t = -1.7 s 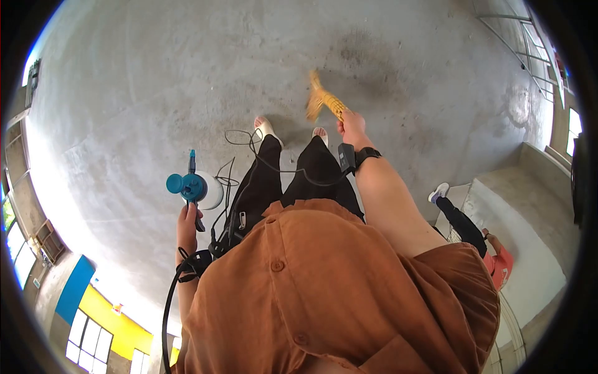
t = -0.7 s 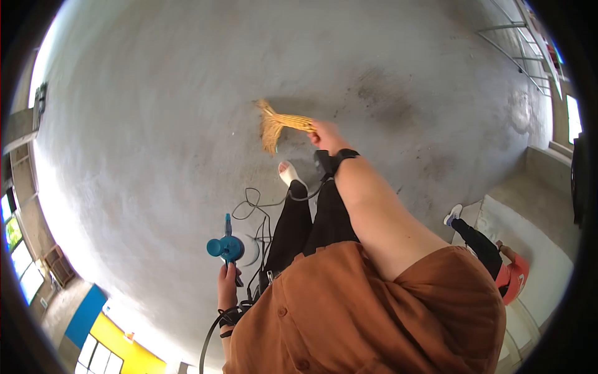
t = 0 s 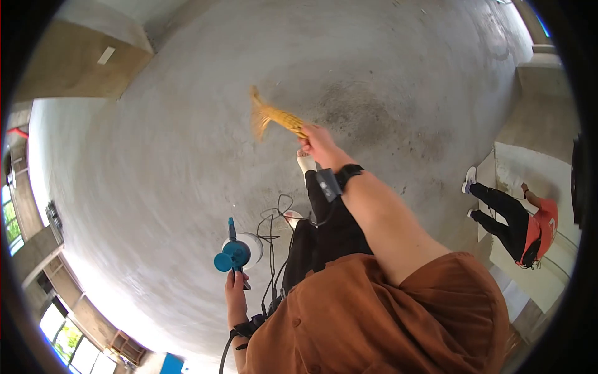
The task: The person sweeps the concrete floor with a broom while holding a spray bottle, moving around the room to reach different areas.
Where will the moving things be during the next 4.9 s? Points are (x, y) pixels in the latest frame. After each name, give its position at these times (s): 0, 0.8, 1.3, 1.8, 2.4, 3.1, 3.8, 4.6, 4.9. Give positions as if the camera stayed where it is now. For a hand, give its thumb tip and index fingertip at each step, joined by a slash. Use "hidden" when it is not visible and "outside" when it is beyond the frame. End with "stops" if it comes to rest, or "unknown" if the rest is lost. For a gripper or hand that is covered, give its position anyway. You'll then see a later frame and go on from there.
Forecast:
yellow straw hand broom: (274, 115) (426, 108) (335, 115) (363, 77) (447, 90) (434, 156) (431, 122) (313, 75) (284, 82)
white spray bottle with teal pump: (240, 252) (289, 248) (272, 161) (266, 147) (322, 82) (302, 65) (210, 161) (233, 222) (228, 228)
left hand: (239, 273)/(245, 274) (282, 274)/(287, 275) (261, 186)/(263, 196) (252, 164)/(250, 177) (315, 88)/(305, 100) (289, 58)/(283, 80) (205, 175)/(210, 194) (224, 245)/(239, 250) (222, 244)/(233, 254)
right hand: (306, 125)/(302, 128) (432, 133)/(427, 134) (358, 131)/(351, 134) (380, 90)/(376, 93) (453, 120)/(448, 121) (444, 176)/(439, 177) (453, 143)/(446, 146) (344, 89)/(342, 94) (303, 80)/(299, 85)

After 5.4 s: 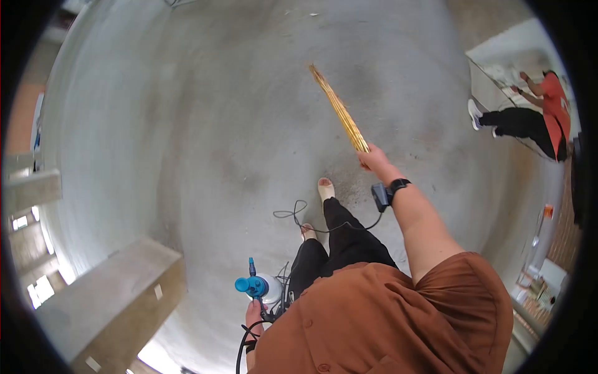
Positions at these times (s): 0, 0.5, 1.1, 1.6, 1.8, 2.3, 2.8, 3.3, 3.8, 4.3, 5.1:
yellow straw hand broom: (341, 110) (405, 180) (399, 191) (405, 126) (425, 170) (446, 246) (467, 200) (484, 237) (503, 160) (498, 157) (511, 203)
white spray bottle with teal pump: (261, 288) (254, 185) (269, 142) (271, 137) (281, 139) (329, 150) (372, 149) (335, 145) (352, 140) (412, 117) (464, 81)
left hand: (255, 300)/(263, 303) (239, 199)/(246, 206) (252, 144)/(251, 156) (255, 140)/(250, 148) (263, 139)/(257, 144) (307, 151)/(298, 158) (355, 145)/(346, 151) (313, 149)/(304, 158) (337, 140)/(325, 152) (402, 114)/(392, 121) (461, 81)/(446, 84)
right hand: (358, 153)/(359, 153) (403, 196)/(402, 202) (401, 194)/(396, 199) (392, 158)/(392, 159) (407, 193)/(408, 197) (437, 244)/(430, 246) (453, 225)/(452, 225) (479, 237)/(473, 242) (487, 161)/(484, 162) (484, 185)/(485, 185) (506, 221)/(502, 224)

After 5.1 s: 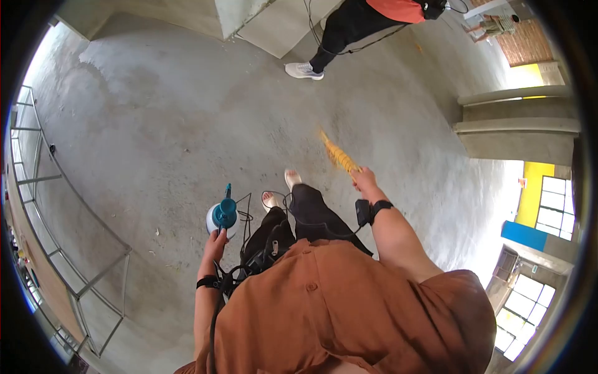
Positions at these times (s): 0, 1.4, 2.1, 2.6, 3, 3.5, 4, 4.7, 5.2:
yellow straw hand broom: (338, 154) (236, 66) (205, 63) (200, 78) (180, 101) (191, 67) (150, 62) (109, 110) (120, 102)
white spray bottle with teal pump: (223, 216) (225, 208) (190, 204) (183, 200) (182, 198) (170, 192) (151, 175) (142, 177) (154, 193)
left hand: (223, 230)/(226, 235) (223, 225)/(231, 226) (190, 218)/(197, 218) (182, 214)/(190, 214) (184, 210)/(191, 212) (174, 203)/(180, 204) (149, 187)/(158, 186) (139, 188)/(149, 182) (155, 202)/(164, 195)
right hand: (351, 170)/(353, 170) (261, 67)/(262, 69) (206, 68)/(213, 69) (214, 83)/(218, 83) (196, 98)/(198, 102) (198, 69)/(203, 70) (168, 55)/(172, 54) (115, 107)/(119, 105) (130, 79)/(134, 82)

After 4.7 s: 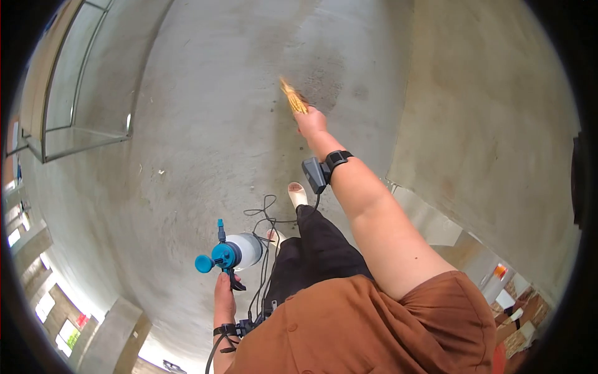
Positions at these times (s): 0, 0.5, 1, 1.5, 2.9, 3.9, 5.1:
yellow straw hand broom: (293, 97) (310, 131) (327, 162) (309, 164) (269, 214) (264, 233) (234, 226)
white spray bottle with teal pump: (232, 254) (223, 262) (227, 268) (252, 299) (276, 314) (286, 327) (296, 321)
left hand: (223, 273)/(234, 275) (218, 276)/(229, 277) (229, 278)/(236, 281) (255, 309)/(264, 308) (278, 321)/(289, 313) (288, 338)/(298, 332) (298, 335)/(303, 330)
right hand: (301, 114)/(305, 116) (348, 154)/(343, 155) (352, 153)/(351, 160) (341, 160)/(342, 166) (294, 195)/(301, 198) (293, 226)/(288, 223) (261, 206)/(259, 205)

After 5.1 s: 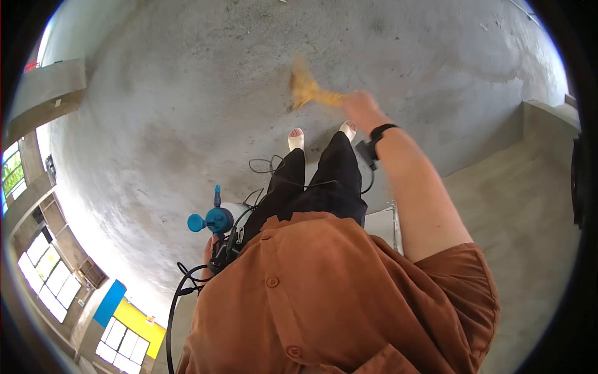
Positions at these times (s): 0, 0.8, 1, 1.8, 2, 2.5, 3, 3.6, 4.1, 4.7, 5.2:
yellow straw hand broom: (309, 91) (226, 103) (224, 90) (242, 105) (260, 100) (346, 48) (188, 116) (179, 134) (161, 55) (154, 58) (124, 70)
white spray bottle with teal pump: (223, 220) (236, 231) (243, 237) (232, 215) (233, 222) (229, 221) (194, 205) (179, 204) (142, 182) (122, 173) (113, 174)
left hand: (212, 235)/(218, 234) (229, 248)/(236, 246) (236, 251)/(242, 249) (226, 232)/(235, 230) (228, 236)/(239, 235) (223, 232)/(240, 231) (191, 219)/(207, 217) (175, 218)/(188, 216) (138, 197)/(151, 194) (118, 183)/(128, 180) (111, 180)/(118, 178)
right hand: (352, 109)/(349, 106) (261, 106)/(255, 105) (255, 94)/(254, 92) (282, 106)/(277, 104) (293, 108)/(294, 107) (364, 53)/(369, 56) (206, 99)/(213, 100) (184, 121)/(190, 120) (172, 52)/(179, 52) (159, 43)/(164, 47) (125, 54)/(129, 56)

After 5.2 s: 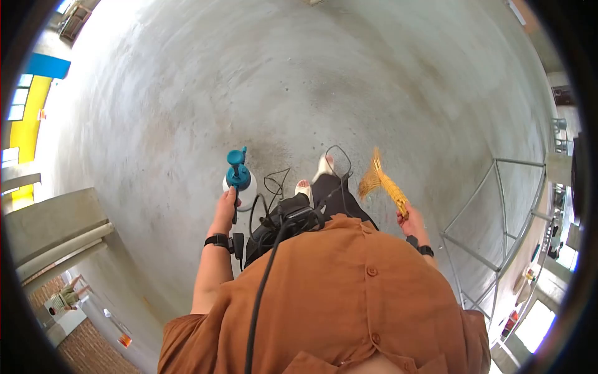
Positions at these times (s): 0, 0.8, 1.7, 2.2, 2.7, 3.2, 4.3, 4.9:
yellow straw hand broom: (383, 181) (301, 47) (395, 152) (363, 128) (362, 136) (412, 217) (350, 258) (382, 227)
white spray bottle with teal pump: (239, 182) (243, 139) (261, 111) (273, 110) (293, 118) (348, 144) (408, 148) (403, 140)
left hand: (232, 187)/(239, 196) (231, 147)/(237, 159) (248, 117)/(247, 127) (259, 107)/(251, 116) (274, 110)/(262, 119) (340, 130)/(324, 133) (405, 142)/(394, 128) (402, 132)/(393, 122)
right hand: (406, 201)/(400, 204) (317, 66)/(318, 63) (398, 179)/(398, 176) (360, 172)/(363, 163) (346, 175)/(345, 171) (396, 246)/(397, 241) (336, 270)/(333, 266) (373, 246)/(369, 246)

